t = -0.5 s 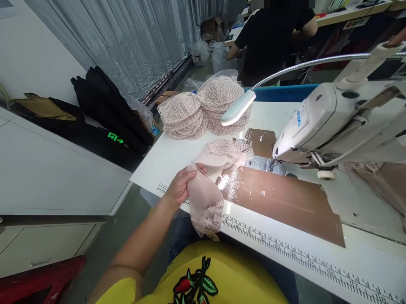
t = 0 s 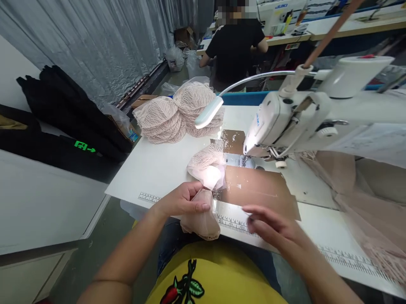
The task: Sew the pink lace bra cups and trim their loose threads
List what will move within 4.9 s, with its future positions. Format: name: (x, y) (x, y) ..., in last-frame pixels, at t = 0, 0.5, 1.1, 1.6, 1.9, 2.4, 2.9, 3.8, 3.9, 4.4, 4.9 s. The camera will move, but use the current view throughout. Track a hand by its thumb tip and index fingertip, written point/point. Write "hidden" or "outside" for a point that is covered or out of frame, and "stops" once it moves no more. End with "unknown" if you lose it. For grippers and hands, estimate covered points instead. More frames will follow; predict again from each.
pink lace bra cup: (202, 218) (207, 223) (201, 225) (219, 224) (232, 218) (237, 269) (234, 277) (228, 292) (237, 301) (226, 281) (234, 291)
pink lace bra cup: (208, 166) (219, 174) (218, 173) (218, 173) (218, 173) (218, 173) (172, 167) (163, 166) stops
black thread snips: hidden (220, 200) (234, 208) (323, 209) stops
left hand: (210, 206)/(214, 199) (218, 217)/(217, 210) (211, 223)/(225, 207) (228, 216)/(234, 195) (225, 234)/(223, 200) (217, 203)/(222, 202) (184, 191)/(182, 180) outside outside/(235, 264) (213, 251)/(217, 254) (226, 267)/(230, 250)
right hand: (247, 218)/(240, 214) (228, 210)/(223, 208) (236, 214)/(230, 211) (224, 233)/(221, 226) (238, 208)/(230, 198) (251, 266)/(234, 248) (244, 233)/(237, 235) (245, 283)/(243, 282) outside (240, 276)/(235, 248) (242, 283)/(236, 286)

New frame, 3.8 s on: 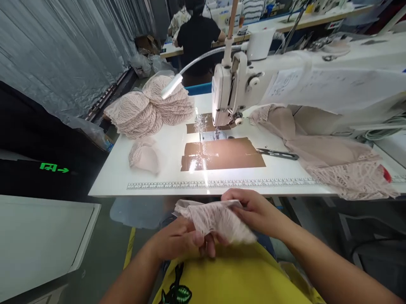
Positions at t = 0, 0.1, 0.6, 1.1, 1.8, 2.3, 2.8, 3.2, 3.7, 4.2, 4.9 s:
pink lace bra cup: (216, 221) (223, 223) (215, 219) (222, 221) (218, 213) (211, 189) (220, 208) (217, 193) (218, 179) (218, 169) (222, 154)
left hand: (204, 235)/(224, 230) (206, 243)/(219, 202) (201, 200)/(205, 203) (213, 208)/(214, 196) (178, 191)/(204, 191) (215, 208)/(214, 195) (208, 209)/(207, 180) (211, 194)/(215, 190) (211, 172)/(213, 177) (216, 161)/(215, 167) (217, 156)/(217, 160)
right hand: (227, 210)/(227, 213) (224, 228)/(227, 231) (225, 212)/(220, 197) (226, 214)/(223, 219) (237, 190)/(236, 198) (232, 179)/(230, 185) (218, 202)/(221, 206) (218, 184)/(223, 192) (216, 171)/(219, 177) (216, 156)/(220, 164) (220, 145)/(225, 156)

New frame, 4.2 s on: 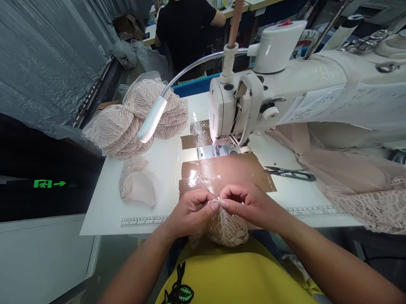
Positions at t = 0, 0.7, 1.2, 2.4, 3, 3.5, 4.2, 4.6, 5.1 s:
pink lace bra cup: (223, 225) (229, 221) (197, 198) (206, 172) (202, 164) (200, 163) (176, 179) (165, 180) (160, 184)
pink lace bra cup: (138, 182) (138, 182) (138, 182) (138, 182) (138, 182) (138, 182) (138, 182) (112, 203) (221, 232)
left hand: (220, 207)/(219, 210) (223, 218)/(222, 216) (182, 177)/(184, 177) (216, 162)/(222, 156) (215, 157)/(221, 155) (212, 158)/(217, 152) (186, 194)/(174, 161) (102, 210)/(104, 223) (183, 195)/(186, 188)
right hand: (220, 202)/(225, 208) (225, 205)/(233, 213) (232, 182)/(232, 184) (232, 165)/(222, 164) (232, 164)/(219, 159) (230, 165)/(218, 160) (227, 165)/(218, 160) (215, 185)/(209, 167) (219, 223)/(199, 206)

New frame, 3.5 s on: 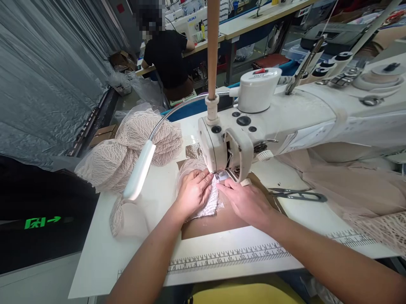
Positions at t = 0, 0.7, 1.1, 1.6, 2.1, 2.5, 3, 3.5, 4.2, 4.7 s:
pink lace bra cup: (200, 193) (175, 217) (163, 219) (157, 230) (117, 234) stops
pink lace bra cup: (130, 217) (130, 217) (105, 255) (234, 297) (227, 264) (222, 245) (236, 288) (223, 266) (224, 261) (243, 286)
left hand: (212, 186)/(216, 177) (188, 234)/(171, 196) (91, 273)/(93, 289) (183, 248)/(186, 235) (171, 266)/(159, 225) (174, 256)/(182, 247) outside/(186, 225) (200, 294)/(193, 279) (208, 280)/(203, 277) outside
right hand: (232, 191)/(218, 186) (229, 193)/(218, 186) (219, 224)/(209, 201) (229, 299)/(203, 261) unknown

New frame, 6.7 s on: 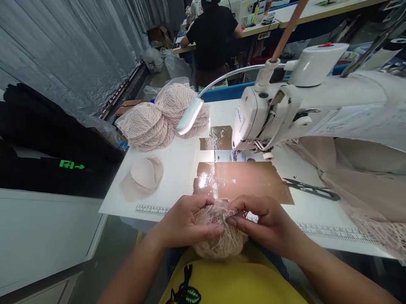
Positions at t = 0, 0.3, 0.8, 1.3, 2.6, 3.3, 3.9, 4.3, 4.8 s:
pink lace bra cup: (220, 231) (229, 222) (229, 221) (230, 223) (215, 168) (216, 167) (217, 162) (216, 160) (215, 158)
left hand: (221, 232)/(221, 211) (214, 220)/(212, 224) (226, 212)/(226, 215) (227, 210)/(226, 218) (235, 171)/(234, 178) unknown
right hand: (228, 219)/(229, 222) (232, 206)/(235, 215) (230, 203)/(236, 214) (230, 203)/(229, 206) (255, 169)/(244, 171) (249, 173)/(240, 172) (252, 170)/(237, 161) (252, 172)/(237, 165) (251, 170)/(236, 165)

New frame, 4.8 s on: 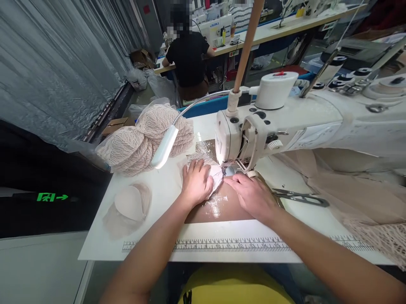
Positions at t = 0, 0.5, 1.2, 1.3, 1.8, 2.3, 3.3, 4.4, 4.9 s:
pink lace bra cup: (203, 176) (214, 216) (218, 211) (217, 210) (206, 199) (205, 199) (204, 196) (205, 197) (203, 181)
left hand: (209, 177)/(210, 168) (217, 203)/(222, 194) (223, 193)/(226, 177) (222, 192)/(225, 176) (218, 195)/(220, 191) (214, 194)/(214, 197) (222, 205)/(231, 200) (215, 196)/(227, 185) (211, 181)/(223, 172)
right hand: (240, 185)/(225, 181) (240, 187)/(228, 186) (240, 187)/(229, 184) (239, 187)/(228, 183) (243, 187)/(229, 185) (242, 198)/(227, 197) (248, 210)/(233, 207) (244, 203)/(234, 203) (238, 190)/(231, 191)

